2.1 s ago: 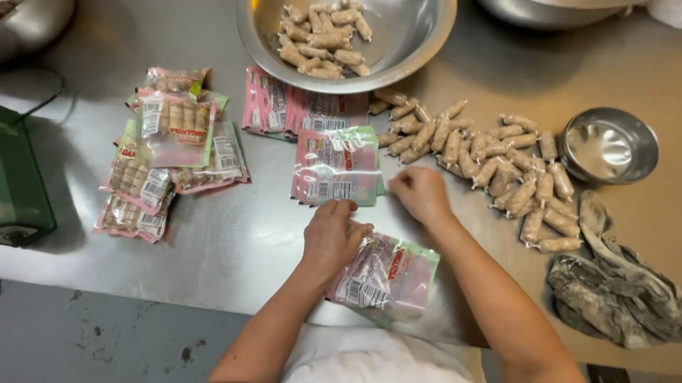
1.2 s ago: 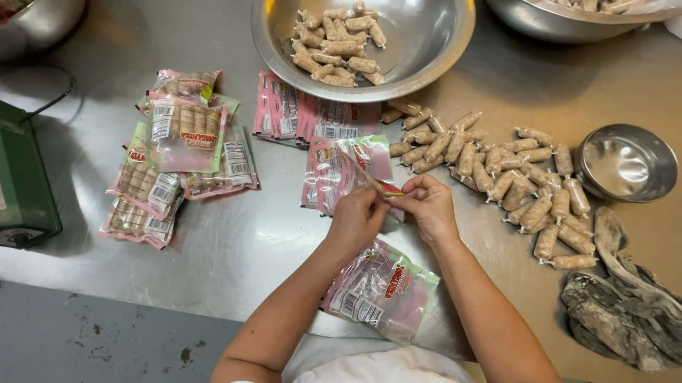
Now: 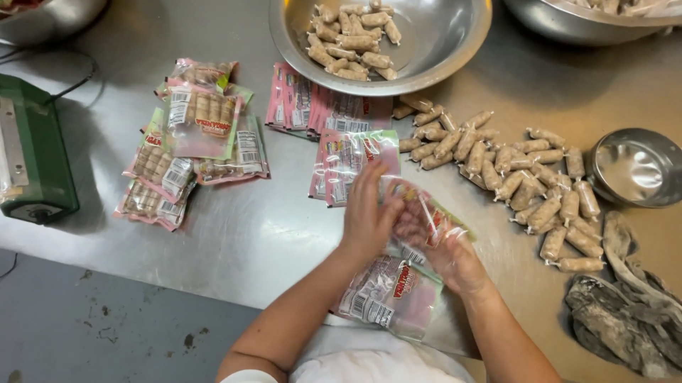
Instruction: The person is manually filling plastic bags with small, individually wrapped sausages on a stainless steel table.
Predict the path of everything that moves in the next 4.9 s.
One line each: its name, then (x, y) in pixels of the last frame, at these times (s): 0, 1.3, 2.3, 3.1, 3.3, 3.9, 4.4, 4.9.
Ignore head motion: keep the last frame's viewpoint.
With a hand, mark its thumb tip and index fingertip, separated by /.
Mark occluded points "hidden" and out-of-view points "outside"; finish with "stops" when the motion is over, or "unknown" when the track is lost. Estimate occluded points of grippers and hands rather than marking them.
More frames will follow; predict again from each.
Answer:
pink and green plastic bag: (424, 221) (437, 265) (445, 270) (386, 259) stops
pink and green plastic bag: (360, 166) (360, 166) (360, 166) (363, 170) (365, 177) (356, 168) (358, 183) (351, 170)
left hand: (401, 199)/(387, 169) (414, 217)/(427, 213) (457, 253)/(457, 268) (351, 205)/(352, 197) (366, 190)/(367, 186) (371, 190)/(370, 191) (369, 199)/(371, 194) (379, 193)/(366, 186)
right hand: (450, 232)/(411, 211) (401, 262)/(395, 257) (400, 284)/(389, 258) (395, 174)/(400, 169) (392, 183)/(395, 175) (375, 185)/(382, 186) (393, 181)/(402, 183) (372, 187)/(380, 176)

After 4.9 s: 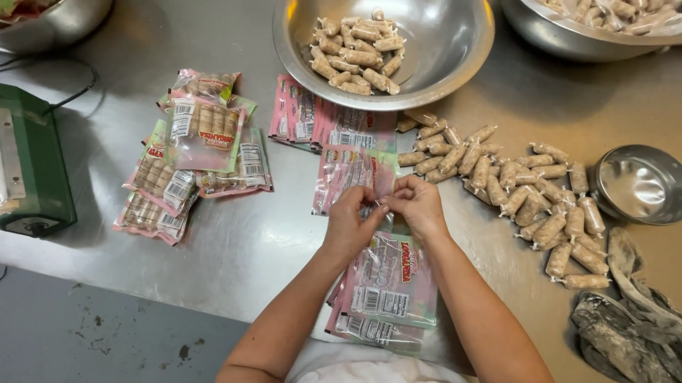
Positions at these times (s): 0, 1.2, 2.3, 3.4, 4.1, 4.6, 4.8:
pink and green plastic bag: (391, 279) (391, 279) (391, 279) (358, 267) (338, 216) (332, 215) (332, 215)
pink and green plastic bag: (360, 186) (374, 207) (440, 282) (494, 310) (455, 296) stops
pink and green plastic bag: (376, 317) (376, 317) (376, 317) (360, 296) (362, 225) stops
pink and green plastic bag: hidden hidden hidden (349, 304) (369, 173) stops
left hand: (387, 208)/(373, 201) (414, 237)/(415, 238) (443, 247)/(436, 256) (380, 354)/(419, 334) (399, 268)/(432, 245) (448, 258)/(460, 255) (471, 247)/(485, 248)
right hand: (379, 201)/(388, 190) (421, 210)/(386, 205) (401, 300)/(410, 280) (524, 327)/(522, 306) (524, 220)/(558, 204) (498, 207)/(494, 198) (506, 214)/(515, 192)

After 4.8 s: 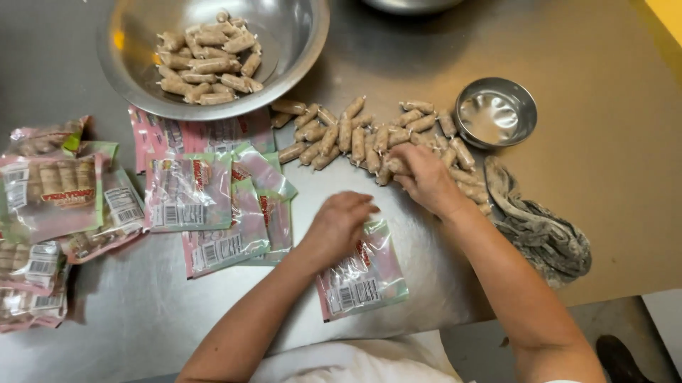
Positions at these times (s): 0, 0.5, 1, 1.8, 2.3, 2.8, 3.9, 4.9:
pink and green plastic bag: (361, 268) (356, 276) (354, 281) (357, 283) (359, 284) (355, 279) (347, 288) (351, 285)
bunch of wrapped sausages: (401, 165) (383, 179) (436, 139) (392, 151) (481, 118) (456, 180) (347, 290) (334, 305)
bunch of wrapped sausages: hidden hidden hidden hidden (454, 208) (454, 208) (454, 208) (402, 257)
left hand: (365, 219)/(378, 215) (388, 246)/(395, 250) (378, 253)/(385, 245) (378, 253)/(385, 243) (381, 253)/(383, 248) (379, 249)/(375, 248) (342, 249)/(334, 251) (316, 258)/(314, 262)
right hand: (393, 177)/(391, 155) (379, 174)/(369, 169) (446, 159)/(441, 122) (400, 162)/(397, 159) (497, 127)/(491, 110) (470, 186)/(459, 173) (358, 315)/(354, 303) (407, 264)/(402, 239)

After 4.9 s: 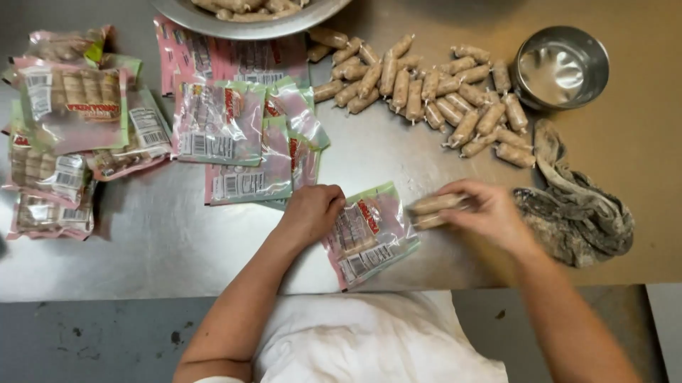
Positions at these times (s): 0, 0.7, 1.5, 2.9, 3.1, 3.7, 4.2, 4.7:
pink and green plastic bag: (371, 235) (364, 244) (345, 241) (57, 97) (67, 109) stops
bunch of wrapped sausages: (435, 211) (349, 232) (323, 237) hidden hidden hidden hidden hidden
bunch of wrapped sausages: (471, 134) (471, 134) (471, 134) (471, 134) (471, 134) (462, 140) (466, 162) (417, 185)
left hand: (344, 201)/(340, 206) (344, 205)/(338, 211) (314, 214)/(313, 218) (57, 132)/outside (220, 138)/(212, 125) (282, 189)/(266, 178) (290, 184)/(281, 172) (423, 174)/(423, 165)
right hand: (439, 218)/(437, 192) (389, 192)/(382, 183) (353, 215)/(348, 200) (582, 75)/(576, 54) (545, 74)/(553, 71) (472, 145)/(463, 125) (471, 183)/(479, 158) (452, 174)/(455, 168)

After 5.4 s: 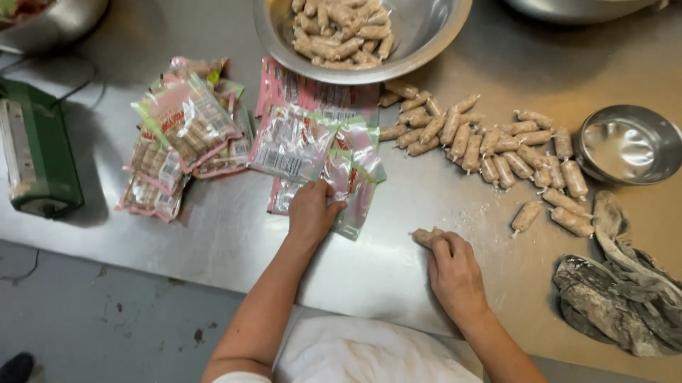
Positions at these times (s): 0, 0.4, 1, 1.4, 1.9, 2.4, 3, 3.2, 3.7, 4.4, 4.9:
pink and green plastic bag: (309, 186) (352, 208) (418, 226) (403, 249) (401, 270) (401, 268) (398, 273) (399, 271) (392, 273) (374, 273) (372, 281)
bunch of wrapped sausages: (429, 238) (442, 259) (443, 273) (413, 259) (392, 270) (388, 277) (389, 286) (391, 284) (382, 284) hidden hidden
wrapped sausage: (525, 216) (525, 216) (525, 216) (525, 216) (525, 216) (525, 216) (525, 216) (525, 216) (529, 211) (360, 252) hidden
bunch of wrapped sausages: hidden hidden (464, 146) (464, 146) (464, 146) (468, 150) (412, 255) (389, 258) (378, 260) hidden hidden
left hand: (344, 204)/(329, 198) (370, 231)/(364, 231) (440, 277)/(437, 279) (415, 213)/(423, 199) (376, 232)/(371, 235) (367, 238)/(364, 236) (382, 239)/(380, 235) (382, 241)/(379, 241) (372, 240)/(368, 245) (344, 246)/(342, 252) (351, 250)/(346, 253)
right hand: (436, 254)/(435, 241) (456, 267)/(460, 248) (432, 274)/(438, 271) (421, 282)/(424, 268) (432, 291)/(432, 246) (476, 161)/(475, 154) (419, 257)/(416, 240) (444, 238)/(437, 221) (510, 218)/(545, 204) (399, 225)/(391, 207) (371, 278)/(353, 232)

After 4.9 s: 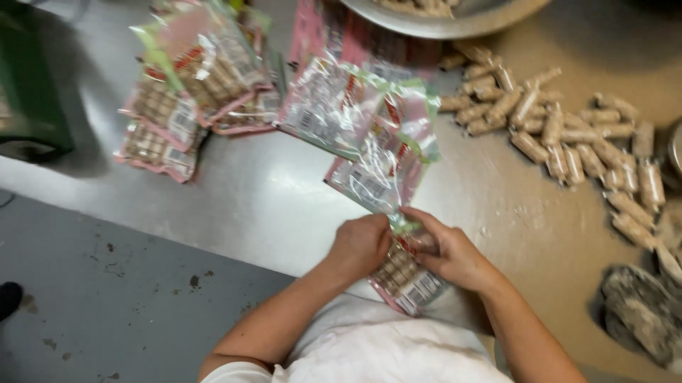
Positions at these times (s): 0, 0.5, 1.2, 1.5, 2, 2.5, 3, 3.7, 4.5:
pink and green plastic bag: (410, 268) (318, 169) (225, 135) stops
pink and green plastic bag: (374, 172) (374, 172) (376, 164) (381, 167) (407, 226) (416, 233) (429, 243) (422, 249) (414, 240)
bunch of wrapped sausages: hidden (485, 114) (485, 114) (484, 116) (464, 247) (453, 256) (442, 260) (404, 249) (401, 247)
left hand: (390, 232)/(382, 234) (264, 164)/(267, 154) (401, 201)/(394, 187) (397, 193)/(391, 191) (428, 252)/(422, 251) (449, 262)/(443, 257) (449, 243)/(447, 247) (392, 211)/(387, 213) (385, 211)/(389, 207)
right hand: (414, 268)/(398, 216) (494, 208)/(497, 176) (510, 146)/(509, 130) (486, 119)/(479, 108) (463, 255)/(473, 236) (456, 259)/(456, 239) (428, 277)/(425, 262) (499, 222)/(500, 190) (535, 143)/(534, 112)

